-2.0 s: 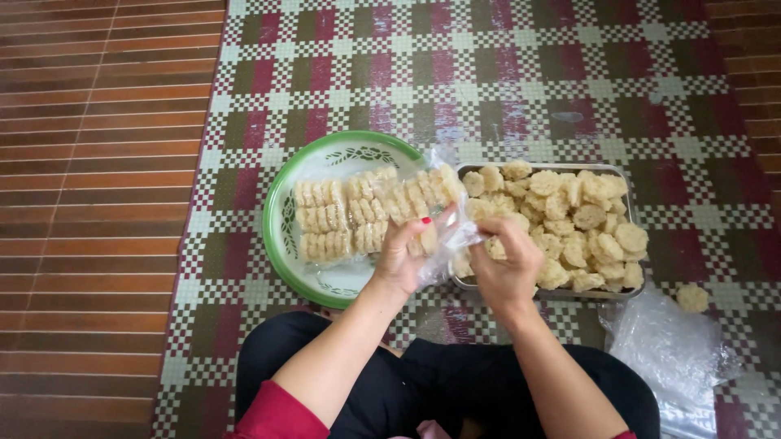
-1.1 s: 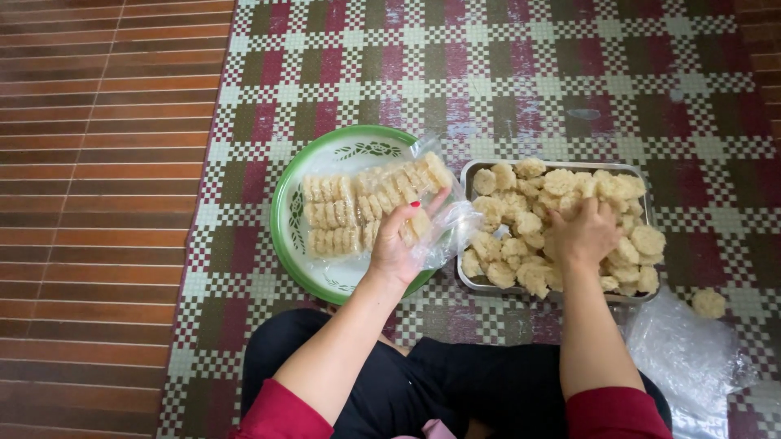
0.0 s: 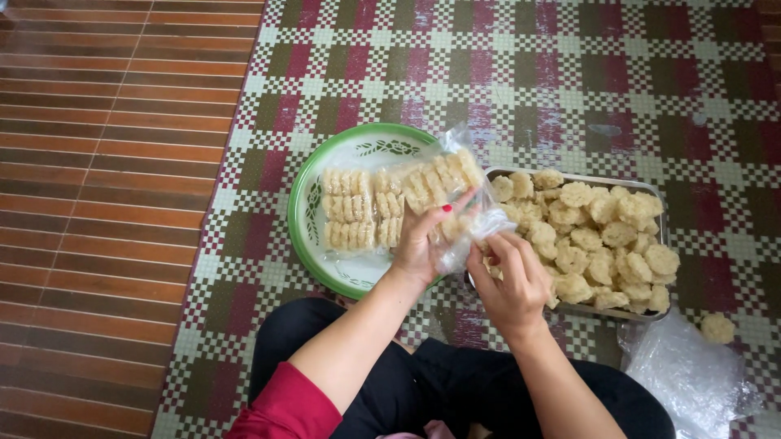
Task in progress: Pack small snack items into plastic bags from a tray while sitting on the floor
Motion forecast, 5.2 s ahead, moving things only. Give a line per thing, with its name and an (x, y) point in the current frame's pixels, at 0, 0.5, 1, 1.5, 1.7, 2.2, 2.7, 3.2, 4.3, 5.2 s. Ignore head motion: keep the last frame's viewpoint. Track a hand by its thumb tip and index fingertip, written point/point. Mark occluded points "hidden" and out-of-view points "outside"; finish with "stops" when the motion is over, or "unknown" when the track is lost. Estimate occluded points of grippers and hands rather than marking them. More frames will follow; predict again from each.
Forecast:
clear plastic bag of rice crackers: (451, 198) (465, 201) (464, 205) (455, 199) (457, 199) (449, 197) (443, 194) (432, 194) (457, 200) (457, 205)
round rice cracker: (486, 240) (478, 221) (472, 221) (455, 215) (454, 213) (449, 208) (445, 206) (437, 201) hidden hidden
round rice cracker: (646, 205) (646, 205) (646, 205) (646, 205) (646, 205) (648, 203) (650, 201) (595, 196) (484, 223) (472, 215)
left hand: (454, 207)/(435, 167) (472, 222)/(448, 179) (478, 222)/(447, 176) (452, 218)/(450, 190) (451, 206)/(460, 193) (437, 195)/(459, 178) (434, 209)/(453, 174) (431, 204)/(440, 163) (462, 218)/(440, 166) (446, 215)/(446, 191)
right hand: (481, 236)/(484, 238) (489, 233)/(495, 247) (488, 238)/(497, 273) (462, 245)/(475, 251) (466, 245)/(470, 240) (633, 201)/(624, 206) (624, 214)/(637, 199) (614, 212)/(619, 200) (486, 235)/(500, 241) (486, 239)/(488, 246)

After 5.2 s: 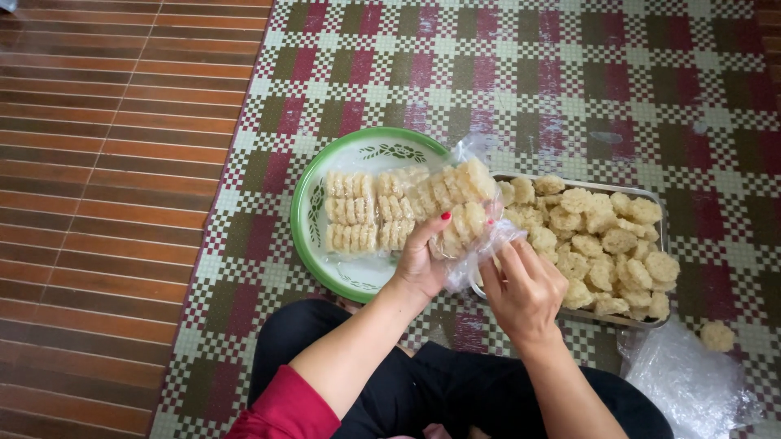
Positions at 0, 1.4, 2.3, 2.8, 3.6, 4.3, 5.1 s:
clear plastic bag of rice crackers: (461, 210) (450, 203) (447, 199) (458, 207) (478, 215) (475, 218) (524, 309)
round rice cracker: (476, 219) (475, 212) (463, 208) (477, 214) (495, 230) (490, 228) hidden
round rice cracker: (661, 266) (663, 265) (489, 249) (508, 244) (516, 231) (509, 225) hidden
left hand: (450, 219)/(450, 196) (442, 215)/(465, 186) (432, 199)/(447, 181) (450, 223)/(443, 194) (472, 236)/(458, 196) (463, 227)/(456, 196) (489, 304)/(504, 287)
right hand: (491, 244)/(492, 251) (658, 272)/(681, 280) (495, 258)/(502, 265) (511, 242)/(519, 254) (523, 244)/(535, 257) (524, 242)/(526, 241) (593, 319)/(586, 322)

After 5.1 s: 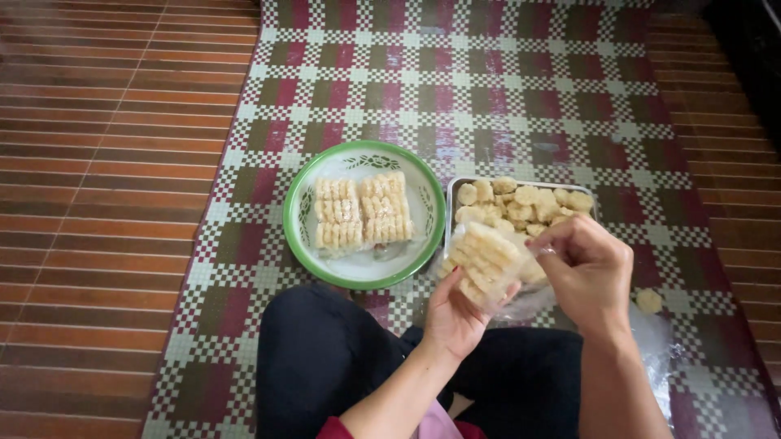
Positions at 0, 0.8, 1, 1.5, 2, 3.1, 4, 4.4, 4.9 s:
clear plastic bag of rice crackers: (488, 260) (479, 292) (472, 299) (470, 323) (460, 332) (428, 309) (426, 310) (432, 312) (420, 299)
left hand: (461, 264)/(471, 254) (451, 296)/(463, 272) (441, 299)/(460, 275) (444, 318)/(448, 285) (410, 314)/(469, 302) (377, 285)/(418, 262) (373, 284)/(418, 261) (380, 288)/(421, 262) (369, 279)/(404, 251)
right hand: (538, 252)/(533, 249) (501, 352)/(503, 369) (521, 380)/(519, 397) (492, 378)/(487, 371) (495, 363)/(486, 349) (476, 406)/(474, 403) (497, 425)/(489, 428) (497, 381)/(503, 369) (445, 408)/(477, 386)

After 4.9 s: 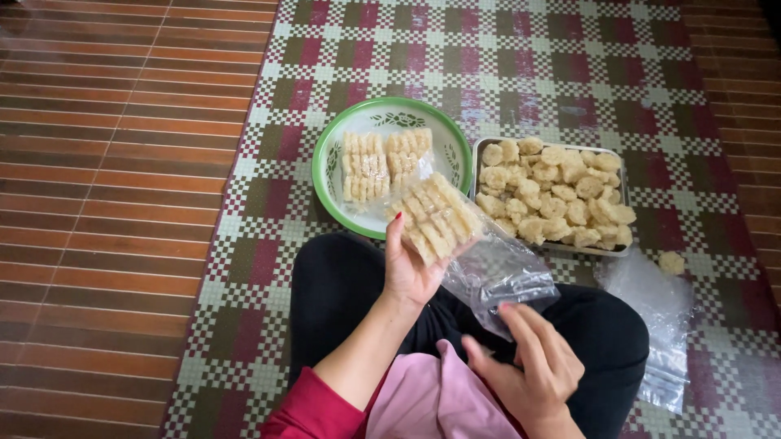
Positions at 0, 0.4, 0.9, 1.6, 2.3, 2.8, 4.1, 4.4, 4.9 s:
clear plastic bag of rice crackers: (449, 234) (447, 233) (439, 160) (453, 146) (455, 145) (460, 146) (424, 154) stops
round rice cracker: (622, 213) (622, 213) (622, 213) (609, 193) (516, 202) (460, 185) (416, 190) stops
left hand: (400, 215)/(430, 195) (395, 213)/(426, 194) (387, 127)/(413, 124) (409, 120)/(435, 114) (401, 123)/(428, 115) (417, 129)/(445, 122) (385, 126)/(416, 108) (380, 125)/(416, 114) (380, 126)/(415, 114)
right hand: (472, 333)/(505, 308) (470, 323)/(466, 312) (648, 221)/(657, 205) (619, 196)/(619, 190) (520, 210)/(528, 202) (467, 197)/(483, 180) (608, 187)/(610, 183) (549, 223)/(565, 214) (547, 218)/(561, 214)

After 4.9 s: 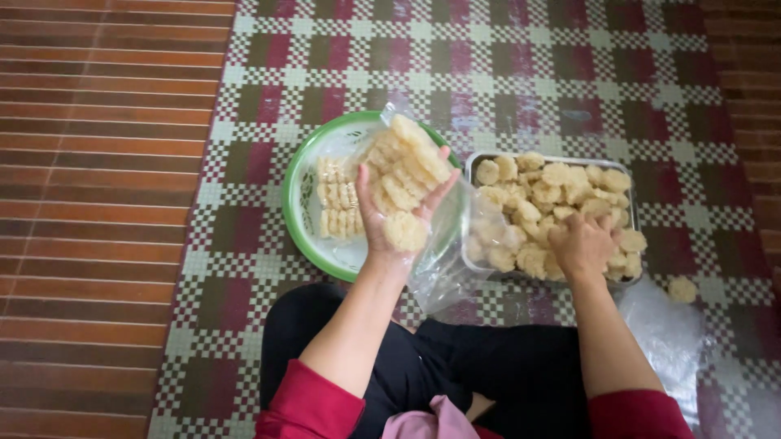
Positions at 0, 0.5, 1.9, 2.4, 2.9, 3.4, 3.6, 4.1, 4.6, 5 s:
clear plastic bag of rice crackers: (412, 189) (417, 189) (433, 188) (434, 188) (431, 192) (416, 189) (418, 188) (413, 185) (421, 182) (428, 190)
round rice cracker: (405, 230) (408, 227) (426, 239) hidden hidden hidden hidden hidden hidden hidden
round rice cracker: hidden (572, 218) (431, 233) (427, 236) (429, 234) (417, 232) (417, 232) (416, 227) (424, 225) (433, 234)
round rice cracker: hidden hidden hidden hidden hidden (632, 243) (632, 240) (617, 225) (483, 262) (451, 231)
left hand: (358, 159)/(401, 138) (362, 158)/(398, 139) (385, 170)/(435, 146) (400, 176)/(446, 155) (391, 180)/(426, 154) (372, 171)/(415, 158) (374, 172)/(414, 159) (375, 169)/(409, 151) (379, 173)/(418, 150) (393, 176)/(432, 156)
right hand: (552, 231)/(568, 225) (561, 228)/(569, 223) (444, 258)/(451, 238) (434, 267)/(439, 244) (432, 278)/(448, 245) (618, 242)/(633, 225) (597, 256)/(618, 240) (636, 232)/(642, 228) (498, 278)/(514, 263) (467, 245)/(470, 249)

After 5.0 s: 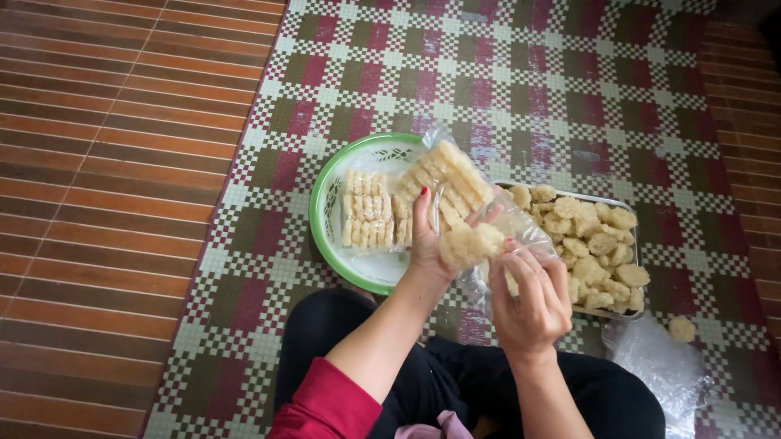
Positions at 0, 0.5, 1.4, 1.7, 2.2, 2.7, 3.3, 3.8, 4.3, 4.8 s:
round rice cracker: (486, 240) (472, 242) (462, 239) (460, 241) (464, 241) (462, 237) (468, 236) hidden hidden hidden
round rice cracker: (632, 276) (632, 276) (632, 276) (630, 275) (628, 273) (611, 245) (506, 255) (490, 232) (484, 232) (472, 233)
right hand: (498, 255)/(504, 257) (466, 266)/(488, 250) (535, 293)/(541, 287) (641, 262)/(653, 251) (629, 281)/(638, 286) (616, 258)/(628, 261) (516, 271)/(524, 268) (516, 253)/(511, 256) (500, 257)/(499, 238) (592, 266)/(589, 259)

